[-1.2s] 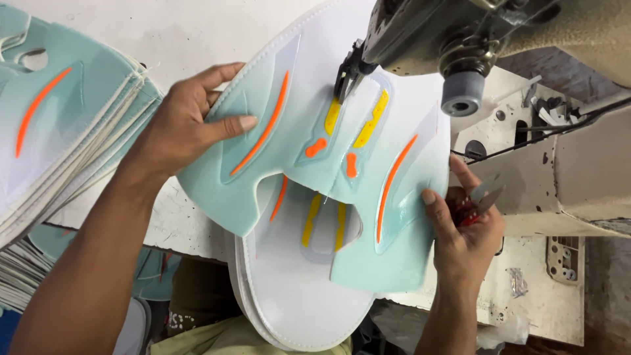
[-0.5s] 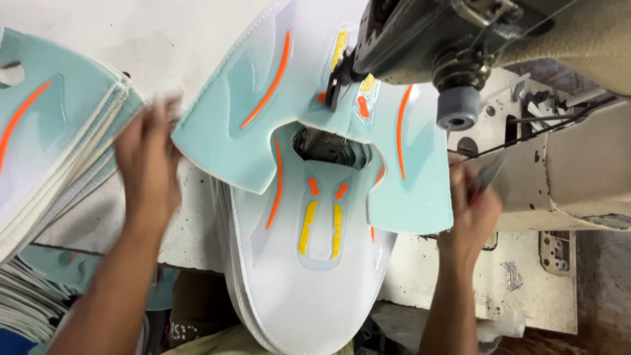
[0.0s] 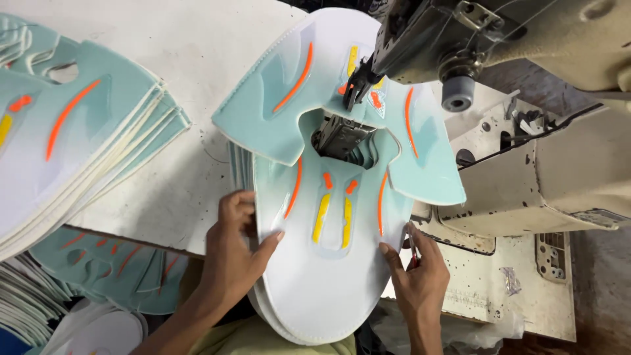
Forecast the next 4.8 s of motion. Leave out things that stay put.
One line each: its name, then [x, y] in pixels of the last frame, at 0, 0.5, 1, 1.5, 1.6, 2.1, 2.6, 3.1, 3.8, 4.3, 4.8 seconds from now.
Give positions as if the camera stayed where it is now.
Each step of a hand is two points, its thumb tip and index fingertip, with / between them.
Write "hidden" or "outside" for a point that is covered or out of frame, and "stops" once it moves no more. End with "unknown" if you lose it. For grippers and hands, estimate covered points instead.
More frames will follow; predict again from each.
mint and white shoe upper: [363, 71] [363, 71] [363, 71] [363, 71] [363, 71] [363, 71] [363, 71] outside hidden hidden hidden
mint and white shoe upper: [333, 213] [379, 304] [343, 195] [337, 172] [339, 164] [353, 140] [361, 120] [361, 120] [361, 120] [362, 122] [367, 94]
red-handled thread snips: [413, 252] [489, 314] [444, 244] [443, 215] [446, 208] [459, 176] [481, 147] [480, 162] [479, 182] [456, 162] [460, 139]
left hand: [281, 235]/[252, 189] [310, 337]/[316, 300] [291, 174]/[292, 159] [288, 154]/[290, 135] [289, 149]/[291, 129] [301, 128]/[299, 109] [237, 71]/[212, 46] outside [262, 141]/[237, 83] [317, 181]/[315, 141] [321, 143]/[322, 105]
right hand: [379, 248]/[410, 226] [440, 306]/[456, 291] [402, 227]/[420, 214] [397, 208]/[413, 187] [399, 200]/[414, 180] [414, 170]/[426, 152] [482, 152]/[468, 143] [396, 90]/[407, 72] [454, 174]/[463, 148] [418, 164]/[421, 140] [421, 143]/[423, 132]

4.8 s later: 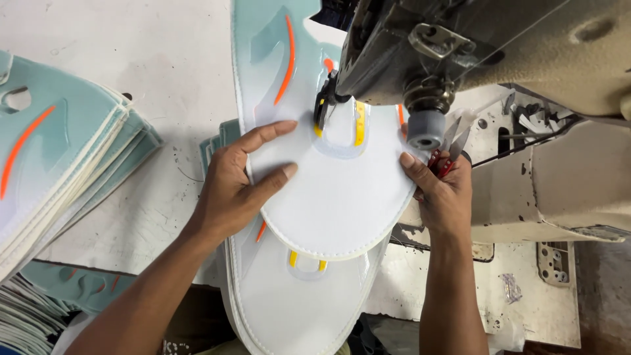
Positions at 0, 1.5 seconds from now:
mint and white shoe upper: [340, 116] [356, 143]
red-handled thread snips: [448, 153] [477, 100]
left hand: [294, 169]/[295, 126] [285, 158]/[289, 117]
right hand: [407, 158]/[409, 144] [460, 99]/[465, 81]

